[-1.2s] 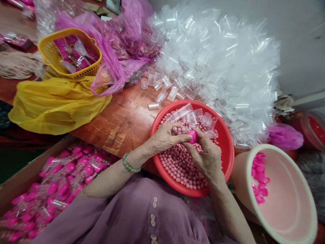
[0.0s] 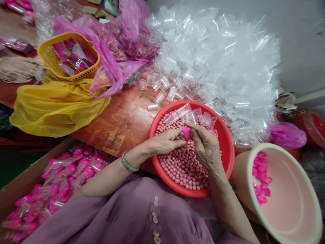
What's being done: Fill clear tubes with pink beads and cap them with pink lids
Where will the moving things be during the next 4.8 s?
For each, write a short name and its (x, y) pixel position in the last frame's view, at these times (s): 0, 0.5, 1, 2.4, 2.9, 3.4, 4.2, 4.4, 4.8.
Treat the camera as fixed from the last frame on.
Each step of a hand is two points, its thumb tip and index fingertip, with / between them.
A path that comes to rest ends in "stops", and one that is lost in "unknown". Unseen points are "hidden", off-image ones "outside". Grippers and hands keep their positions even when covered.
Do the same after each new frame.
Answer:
clear plastic tube: (180, 136) (180, 139) (179, 139) (183, 149) (138, 154) hidden hidden hidden hidden
pink lid with loop: (186, 133) (186, 135) (185, 135) (186, 140) (142, 150) hidden hidden hidden hidden
clear plastic tube: hidden hidden hidden hidden hidden hidden (183, 148) (185, 151) (189, 156)
left hand: (188, 144)/(187, 142) (187, 145)/(192, 142) (190, 144)/(187, 144) (190, 129)/(189, 137) (135, 145)/(136, 153) (124, 148)/(126, 142) (176, 147)/(174, 146) (178, 159)/(184, 151) (188, 156)/(187, 149)
right hand: (191, 131)/(184, 124) (186, 137)/(183, 131) (178, 147)/(183, 124) (177, 150)/(191, 130) (201, 145)/(201, 134) (205, 137)/(205, 131) (181, 151)/(185, 152) (181, 153)/(185, 154) (181, 150)/(184, 155)

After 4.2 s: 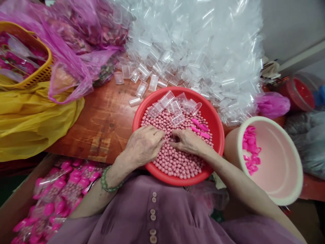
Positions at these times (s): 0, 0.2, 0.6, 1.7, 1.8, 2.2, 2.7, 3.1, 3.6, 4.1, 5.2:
clear plastic tube: (173, 139) (175, 142) (179, 147) (171, 132) (173, 131) (168, 127) (167, 129) (170, 135) (170, 131) (175, 138) (183, 140)
pink lid with loop: (201, 133) (201, 133) (201, 133) (201, 133) (201, 133) (201, 133) (201, 133) (200, 129) (200, 122) (202, 133) (214, 147)
left hand: (164, 140)/(163, 139) (168, 153)/(173, 142) (178, 147)/(176, 141) (179, 139)/(178, 134) (179, 138)/(178, 133) (176, 134)/(174, 128) (175, 136)/(175, 132) (178, 140)/(179, 137) (176, 141)/(179, 129) (180, 138)/(181, 134) (189, 137)/(189, 133)
right hand: (171, 143)/(176, 143) (171, 146)/(175, 145) (171, 142)/(174, 146) (201, 138)/(201, 138) (200, 137)/(202, 138) (194, 137)/(193, 138) (189, 140)/(188, 140) (198, 130)/(197, 130) (200, 123)/(200, 121) (221, 119)/(211, 118) (199, 142)/(198, 125)

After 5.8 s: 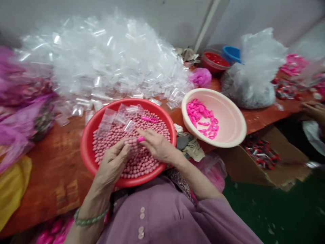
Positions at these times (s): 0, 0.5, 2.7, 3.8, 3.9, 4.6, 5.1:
clear plastic tube: (132, 144) (132, 148) (129, 157) hidden hidden hidden hidden
pink lid with loop: (141, 139) (131, 139) (124, 149) hidden hidden hidden hidden
left hand: (132, 144)/(137, 139) (136, 151)/(140, 146) (126, 137)/(132, 150) (45, 227)/(50, 217) (59, 211)/(61, 198) (114, 161)/(104, 141) (122, 147)/(123, 135)
right hand: (142, 142)/(134, 130) (133, 142)/(133, 137) (127, 160)/(113, 145) (130, 134)/(132, 138) (130, 139)/(131, 143) (119, 154)/(113, 146) (120, 150)/(108, 140)

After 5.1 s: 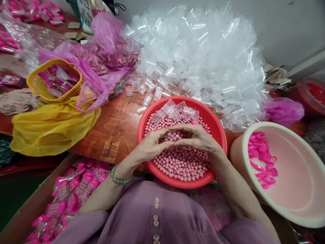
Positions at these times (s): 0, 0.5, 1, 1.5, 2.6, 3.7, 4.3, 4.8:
clear plastic tube: (173, 136) (165, 133) (174, 131) (173, 130) (170, 135) (167, 133) (168, 135) (169, 133)
pink lid with loop: (195, 123) (199, 125) (202, 127) (200, 127) (179, 143) (175, 143) (178, 128) (185, 128)
left hand: (175, 143)/(178, 131) (173, 137)/(171, 136) (181, 138)/(180, 135) (182, 137)/(179, 132) (180, 141)/(177, 136) (182, 140)/(175, 139) (183, 142)/(174, 145) (181, 139)/(176, 143)
right hand: (175, 145)/(168, 130) (180, 141)/(186, 139) (207, 122)/(205, 123) (204, 132)/(204, 133) (176, 150)/(177, 144) (177, 145)/(175, 145) (180, 132)/(176, 126) (185, 130)/(184, 124)

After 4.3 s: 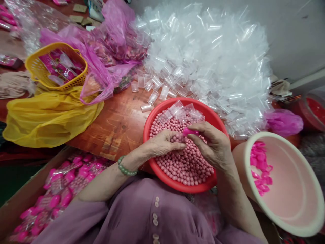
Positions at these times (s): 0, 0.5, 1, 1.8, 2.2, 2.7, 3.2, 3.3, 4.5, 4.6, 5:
pink lid with loop: (189, 132) (196, 133) (182, 132) (185, 128) (182, 132) (180, 130) (183, 131) (183, 132) hidden hidden hidden
clear plastic tube: hidden hidden hidden hidden hidden hidden hidden hidden (200, 121) (199, 123) (194, 130)
left hand: (194, 147)/(182, 149) (192, 143)/(184, 147) (194, 144)/(182, 150) (195, 141)/(184, 147) (192, 145)/(179, 147) (192, 139)/(179, 148) (194, 139)/(185, 150) (186, 123)/(188, 140) unknown
right hand: (190, 136)/(187, 130) (195, 134)/(194, 128) (183, 132)/(183, 128) (187, 129)/(188, 127) (184, 134)/(184, 133) (172, 147)/(179, 126) (175, 145)/(182, 124) (172, 145)/(178, 123) (196, 125)/(198, 117) (195, 125)/(197, 118) (203, 132)/(203, 134)

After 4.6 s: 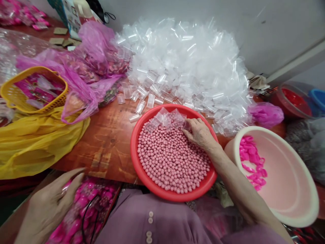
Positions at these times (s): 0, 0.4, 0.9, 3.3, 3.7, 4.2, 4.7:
clear plastic tube: (187, 126) (182, 134) (175, 146) (163, 143) (159, 142) (154, 138) (160, 146)
pink lid with loop: hidden hidden hidden (267, 158) (175, 143) (170, 140) (173, 145)
right hand: (183, 129)/(184, 122) (192, 134)/(192, 136) (177, 151)/(171, 149) (259, 157)/(263, 153) (181, 151)/(184, 147) (176, 146)/(178, 141) (167, 152)/(170, 140)

